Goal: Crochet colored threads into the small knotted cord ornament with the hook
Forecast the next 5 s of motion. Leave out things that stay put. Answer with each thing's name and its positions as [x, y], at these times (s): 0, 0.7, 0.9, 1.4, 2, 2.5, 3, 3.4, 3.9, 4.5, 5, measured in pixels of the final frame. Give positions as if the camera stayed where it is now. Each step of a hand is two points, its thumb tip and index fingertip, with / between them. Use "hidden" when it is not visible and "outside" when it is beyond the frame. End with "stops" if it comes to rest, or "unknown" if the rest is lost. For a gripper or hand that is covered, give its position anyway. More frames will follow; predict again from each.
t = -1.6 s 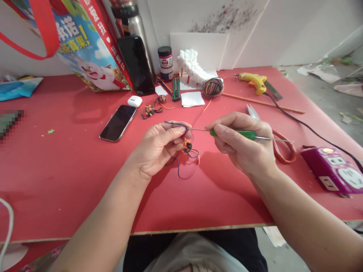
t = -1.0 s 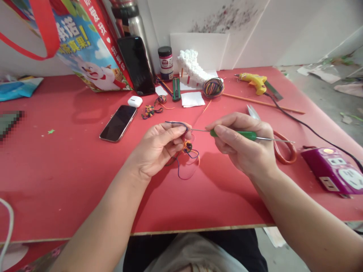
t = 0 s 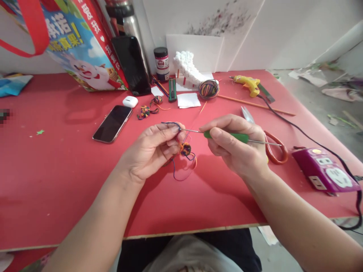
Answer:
left hand: [187, 128]/[182, 133] [185, 129]/[183, 130] [186, 128]/[184, 129] [185, 128]/[186, 125] [185, 129]/[187, 127] [187, 132]/[190, 129] [185, 130]/[188, 128] [188, 131]/[191, 131] [191, 131]/[193, 130] [192, 133]/[191, 115] [191, 134]/[188, 125]
right hand: [210, 130]/[205, 132] [207, 128]/[204, 130] [208, 126]/[204, 130] [204, 133]/[201, 131] [203, 137]/[202, 133] [206, 128]/[208, 129] [205, 134]/[203, 132] [208, 126]/[209, 130] [206, 132]/[203, 130] [204, 128]/[200, 129] [201, 139]/[198, 134]

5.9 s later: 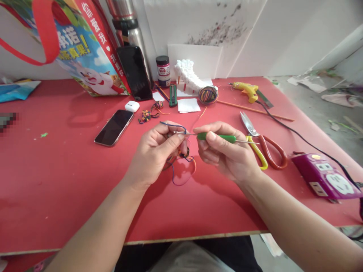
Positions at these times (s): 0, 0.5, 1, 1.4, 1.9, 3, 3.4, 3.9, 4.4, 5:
green-handled crochet hook: [217, 138] [225, 136] [218, 130] [218, 131] [215, 130] [207, 134] [204, 135] [211, 130] [218, 132] [216, 130]
multicolored crocheted cord ornament with thread: [184, 153] [186, 157] [183, 164] [184, 164] [188, 143] [183, 134] [182, 140] [182, 139] [189, 142] [191, 141]
left hand: [189, 134]/[185, 135] [191, 134]/[190, 133] [193, 143]/[193, 130] [193, 142]/[198, 118] [196, 139]/[195, 133] [190, 136]/[186, 145] [189, 135]/[188, 128] [183, 128]/[187, 134] [185, 135]/[186, 139] [188, 136]/[180, 133]
right hand: [204, 135]/[198, 132] [211, 130]/[205, 125] [208, 122]/[203, 123] [206, 123]/[202, 124] [205, 124]/[202, 123] [199, 128]/[193, 129] [197, 130]/[190, 132] [205, 123]/[200, 123] [209, 125]/[203, 125] [209, 125]/[203, 125]

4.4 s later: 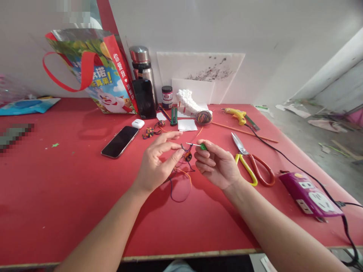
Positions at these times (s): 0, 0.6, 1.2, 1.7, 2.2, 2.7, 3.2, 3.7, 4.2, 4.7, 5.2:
green-handled crochet hook: [210, 149] [209, 148] [212, 148] [204, 151] [204, 150] [205, 152] [206, 155] [199, 166] [202, 162] stops
multicolored crocheted cord ornament with thread: [187, 156] [189, 155] [192, 157] [188, 160] [185, 166] [183, 165] [180, 162] [182, 161] [181, 158] [179, 159] [176, 159]
left hand: [184, 151]/[185, 154] [186, 152]/[180, 149] [161, 147]/[165, 140] [187, 156]/[191, 158] [186, 152]/[186, 154] [186, 152]/[188, 143] [186, 151]/[182, 139] [187, 152]/[181, 142] [185, 147]/[180, 140] [181, 147]/[179, 138] [179, 147]/[177, 138]
right hand: [203, 143]/[199, 143] [204, 143]/[199, 143] [204, 143]/[203, 143] [197, 147]/[195, 148] [198, 147]/[195, 147] [196, 147]/[192, 149] [196, 148]/[193, 148] [188, 159]/[183, 153] [191, 159]/[185, 149] [189, 160]/[183, 150] [189, 161]/[181, 151]

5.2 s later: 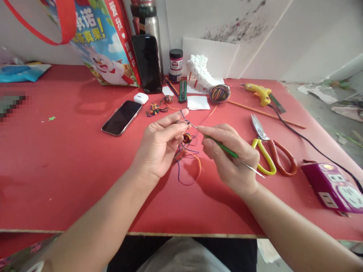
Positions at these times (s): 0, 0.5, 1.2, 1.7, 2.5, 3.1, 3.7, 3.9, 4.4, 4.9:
green-handled crochet hook: [222, 147] [225, 147] [225, 149] [225, 142] [217, 154] [227, 132] [227, 141] [225, 146] [225, 132] [223, 132]
multicolored crocheted cord ornament with thread: [186, 139] [186, 138] [183, 137] [179, 139] [179, 137] [181, 140] [181, 140] [180, 141] [185, 139] [182, 143]
left hand: [191, 124]/[189, 113] [190, 125]/[188, 115] [191, 125]/[187, 112] [188, 123]/[183, 106] [186, 124]/[184, 112] [190, 124]/[191, 113] [189, 124]/[188, 113] [186, 124]/[190, 116] [194, 127]/[191, 113] [194, 127]/[191, 112]
right hand: [203, 142]/[195, 129] [206, 142]/[196, 133] [206, 143]/[195, 133] [210, 135]/[200, 128] [202, 146]/[187, 136] [212, 123]/[209, 130] [209, 135]/[200, 131] [208, 139]/[198, 137] [211, 125]/[206, 125] [212, 124]/[205, 123]

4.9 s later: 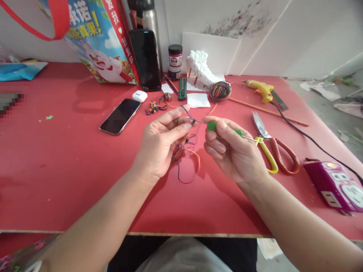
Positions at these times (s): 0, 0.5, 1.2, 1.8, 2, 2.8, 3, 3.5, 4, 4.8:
green-handled crochet hook: [224, 130] [225, 130] [231, 137] [234, 132] [234, 133] [232, 138] [235, 143] [246, 122] [240, 125] [230, 129]
multicolored crocheted cord ornament with thread: [181, 142] [185, 140] [184, 141] [186, 141] [186, 141] [186, 144] [186, 144] [202, 146] [196, 144] [197, 144]
left hand: [193, 126]/[190, 110] [198, 126]/[192, 109] [202, 124]/[194, 102] [200, 122]/[195, 106] [201, 124]/[193, 106] [202, 127]/[194, 99] [202, 126]/[194, 97] [196, 126]/[197, 102] [207, 124]/[201, 111] [200, 128]/[193, 112]
right hand: [212, 122]/[205, 121] [214, 121]/[205, 121] [216, 134]/[206, 125] [223, 125]/[212, 117] [222, 125]/[213, 118] [218, 134]/[209, 126] [217, 144]/[211, 131] [237, 115]/[228, 107] [229, 118]/[219, 112] [216, 120]/[208, 120]

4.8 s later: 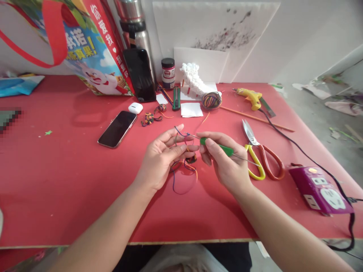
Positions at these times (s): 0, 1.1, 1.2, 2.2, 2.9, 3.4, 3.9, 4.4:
green-handled crochet hook: [217, 147] [216, 150] [217, 150] [216, 143] [212, 142] [209, 144] [209, 146] [205, 155]
multicolored crocheted cord ornament with thread: [190, 158] [187, 167] [188, 168] [186, 154] [180, 151] [177, 153] [178, 156] [182, 160]
left hand: [191, 144]/[185, 128] [198, 148]/[189, 132] [197, 149]/[189, 133] [192, 147]/[190, 135] [192, 144]/[186, 132] [188, 140]/[182, 129] [191, 142]/[176, 121] [194, 143]/[171, 120]
right hand: [204, 139]/[198, 137] [200, 147]/[194, 155] [200, 146]/[193, 155] [208, 134]/[199, 144] [202, 135]/[196, 138] [200, 138]/[194, 140] [199, 139]/[193, 142] [193, 150]/[187, 145]

